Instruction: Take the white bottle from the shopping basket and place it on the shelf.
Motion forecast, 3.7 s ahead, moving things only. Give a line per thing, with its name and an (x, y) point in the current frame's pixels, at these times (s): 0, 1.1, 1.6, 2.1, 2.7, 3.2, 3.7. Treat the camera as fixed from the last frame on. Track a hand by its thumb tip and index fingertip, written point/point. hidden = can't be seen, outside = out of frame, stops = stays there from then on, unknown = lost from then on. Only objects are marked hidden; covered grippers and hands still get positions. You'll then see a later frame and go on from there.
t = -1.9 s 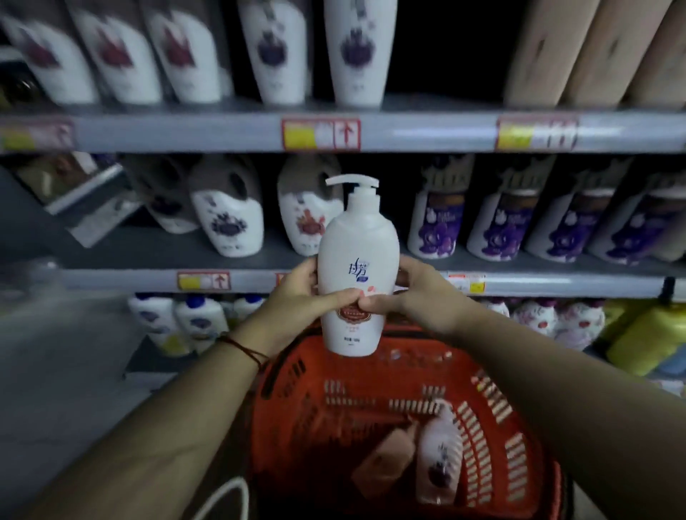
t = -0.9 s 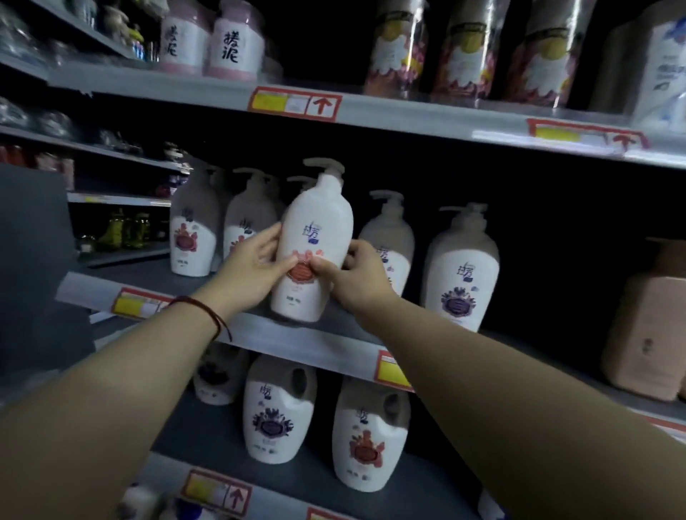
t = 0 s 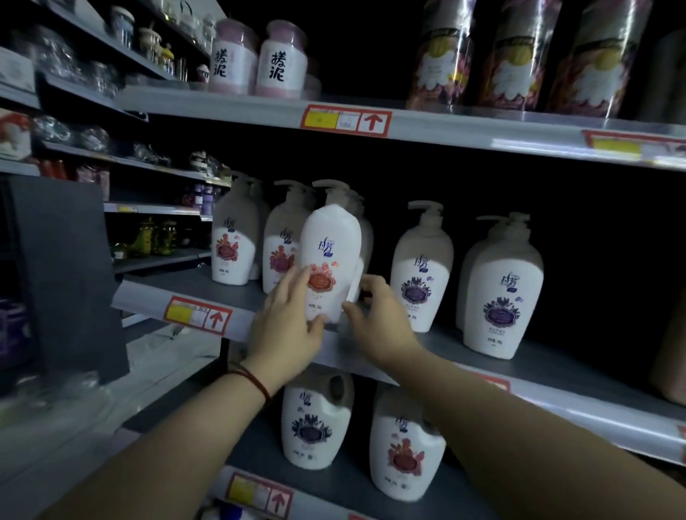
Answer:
white pump bottle with purple label: outside outside outside outside outside (563, 469) (452, 267)
left hand: (322, 314)/(307, 263) outside unknown

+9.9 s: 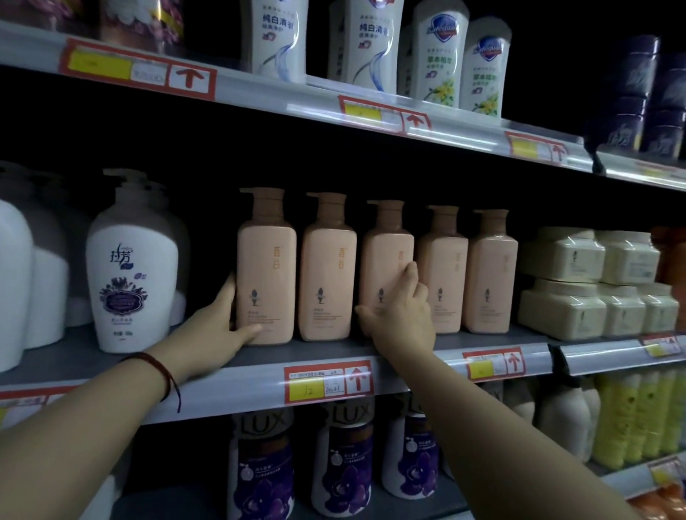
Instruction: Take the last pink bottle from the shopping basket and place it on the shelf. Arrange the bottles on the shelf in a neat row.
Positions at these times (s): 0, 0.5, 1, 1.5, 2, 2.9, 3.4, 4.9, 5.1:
white handled jug with red label: (26, 497) (26, 497) (26, 497) (26, 497) (26, 497) (34, 506) (54, 503) stops
left hand: (262, 328)/(244, 263) (265, 329)/(236, 258) (263, 328)/(236, 260) (227, 356)/(219, 298) outside outside/(4, 495) (21, 457)/(52, 452) outside outside
right hand: (359, 304)/(412, 258) (414, 302)/(461, 270) (414, 310)/(462, 270) (387, 357)/(411, 306) outside/(136, 479) outside/(65, 506) (122, 469)/(110, 475) outside outside

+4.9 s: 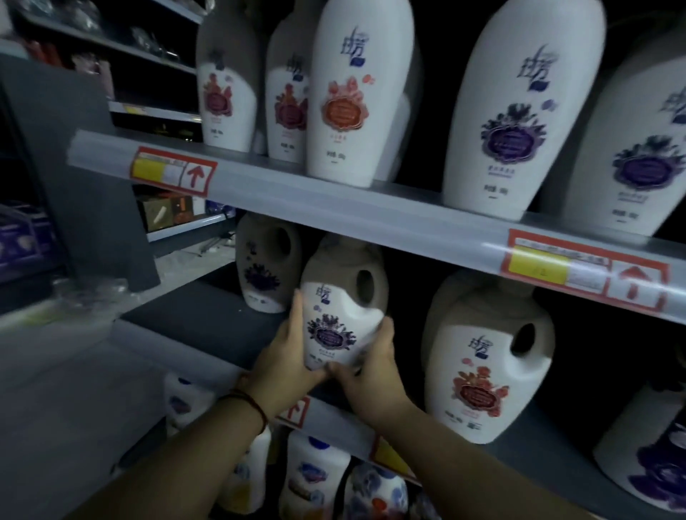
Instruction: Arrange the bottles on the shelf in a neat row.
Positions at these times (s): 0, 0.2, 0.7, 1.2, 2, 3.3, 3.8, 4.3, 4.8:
white pump bottle with red label: (359, 80) (359, 80) (359, 80) (359, 80) (359, 80) (359, 80) (372, 84) (382, 79) (378, 86)
white pump bottle with purple label: (638, 145) (638, 145) (638, 145) (650, 137) outside outside stops
white handled jug with purple label: (341, 306) (355, 320) (363, 330) stops
left hand: (341, 367)/(295, 285) (348, 382)/(307, 294) (453, 265)/(459, 218) (548, 169)/outside outside/(684, 112) (387, 115)/(310, 7) (360, 158)/(343, 151) (355, 160)/(333, 95) (366, 368)/(322, 300)
right hand: (332, 366)/(364, 317) (349, 371)/(397, 313) (517, 361)/(517, 280) (610, 163)/outside outside (475, 170)/(500, 70) (346, 138)/(398, 126) (383, 144)/(420, 101) (508, 435)/(540, 404)

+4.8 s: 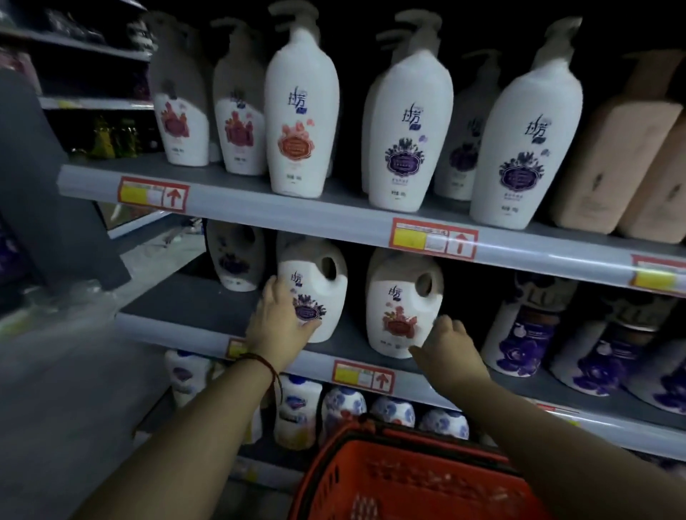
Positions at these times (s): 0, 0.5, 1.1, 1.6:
left hand: (320, 319)/(283, 276) (329, 317)/(285, 289) (465, 359)/(463, 324) (512, 373)/(489, 321)
right hand: (412, 345)/(434, 324) (400, 344)/(425, 331) (511, 371)/(533, 354) (512, 371)/(544, 337)

